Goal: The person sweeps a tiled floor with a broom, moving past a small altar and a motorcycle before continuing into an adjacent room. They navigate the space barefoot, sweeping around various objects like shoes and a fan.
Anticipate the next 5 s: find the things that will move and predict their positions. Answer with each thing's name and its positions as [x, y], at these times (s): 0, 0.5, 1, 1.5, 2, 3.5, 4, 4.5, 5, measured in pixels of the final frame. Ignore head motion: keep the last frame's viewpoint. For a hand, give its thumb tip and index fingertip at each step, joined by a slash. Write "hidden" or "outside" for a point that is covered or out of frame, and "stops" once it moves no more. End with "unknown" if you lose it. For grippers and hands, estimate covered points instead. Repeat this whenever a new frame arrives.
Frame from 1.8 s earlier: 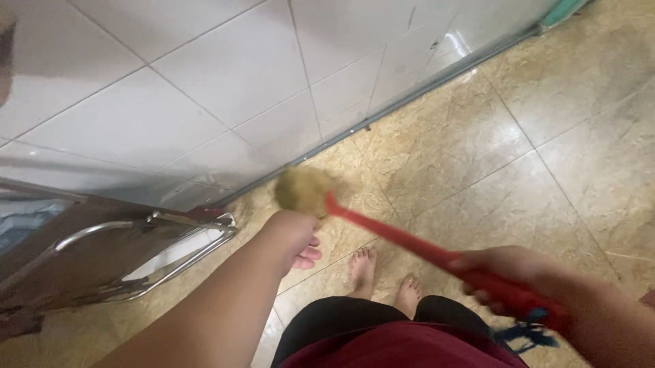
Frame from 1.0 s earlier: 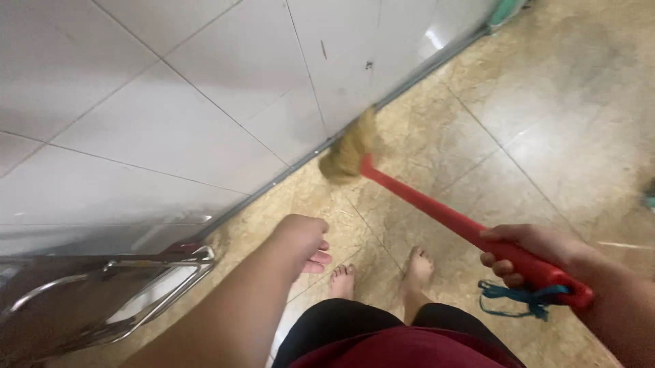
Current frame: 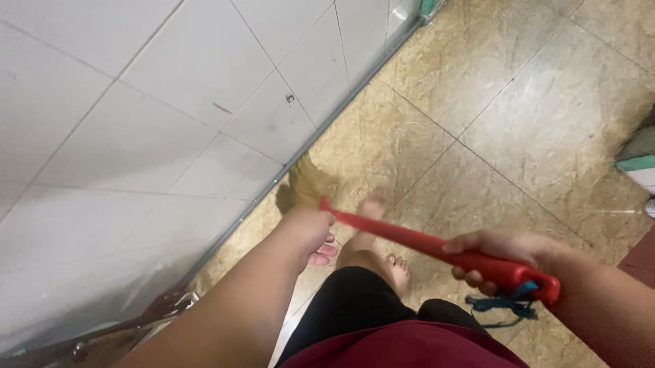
red-handled straw broom: [409, 238] [471, 114] [450, 149] [509, 98] [561, 81] [437, 134] [470, 60] [471, 171] [603, 90]
left hand: [331, 219]/[332, 225] [319, 146]/[318, 157] [335, 119]/[332, 132] [358, 109]/[356, 120] [419, 88]/[413, 101] [457, 83]/[441, 93] [427, 79]/[421, 81] [435, 180]/[426, 174] [559, 101]/[524, 100]
right hand: [452, 245]/[455, 255] [529, 129]/[535, 148] [506, 171]/[510, 193] [583, 109]/[589, 129] [617, 106]/[611, 125] [516, 196]/[496, 205] [517, 193]/[500, 202] [563, 218]/[543, 223] outside/[633, 267]

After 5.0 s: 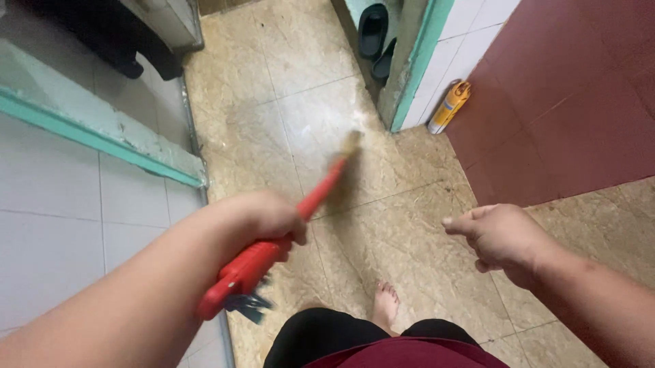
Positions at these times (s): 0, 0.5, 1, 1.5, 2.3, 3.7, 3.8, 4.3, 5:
red-handled straw broom: [310, 204] [398, 178] [331, 129] [432, 104] [462, 123] [560, 100] [520, 114] [529, 83] [463, 97]
left hand: [298, 243]/[285, 253] [399, 223]/[415, 211] [308, 166]/[317, 176] [428, 131]/[436, 135] [455, 149]/[456, 149] [561, 142]/[553, 114] [506, 149]/[509, 130] [519, 122]/[523, 92] [442, 121]/[444, 111]
right hand: [445, 216]/[454, 237] [477, 188]/[467, 216] [435, 138]/[429, 162] [479, 127]/[476, 150] [530, 103]/[528, 127] [524, 89]/[529, 110] [524, 93]/[528, 114] [521, 101]/[532, 122] [521, 105]/[525, 125]

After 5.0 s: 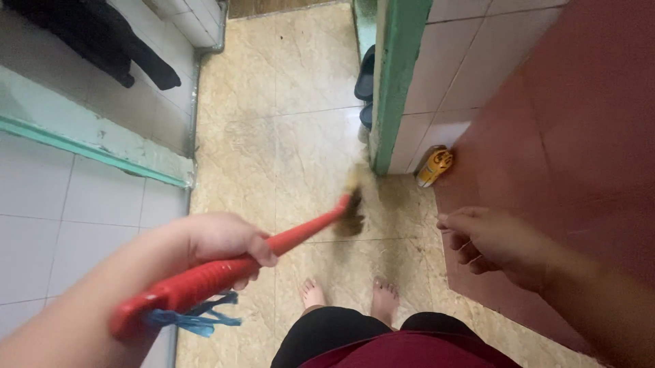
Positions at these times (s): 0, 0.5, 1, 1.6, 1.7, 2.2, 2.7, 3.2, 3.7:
red-handled straw broom: [281, 243] [327, 250] [318, 233] [280, 233] [296, 234] [317, 242] [338, 252] [299, 245] [292, 216]
left hand: [228, 277]/[252, 257] [283, 278]/[309, 267] [270, 278]/[299, 247] [234, 262]/[252, 249] [236, 264]/[263, 246] [269, 262]/[295, 256] [289, 268]/[309, 267] [265, 255]/[276, 260] [254, 266]/[264, 250]
right hand: [440, 216]/[443, 238] [442, 219]/[448, 241] [440, 219]/[445, 242] [438, 222]/[446, 245] [439, 222]/[445, 245] [443, 222]/[448, 245] [446, 224]/[445, 245] [438, 222]/[443, 241] [445, 231]/[449, 249]

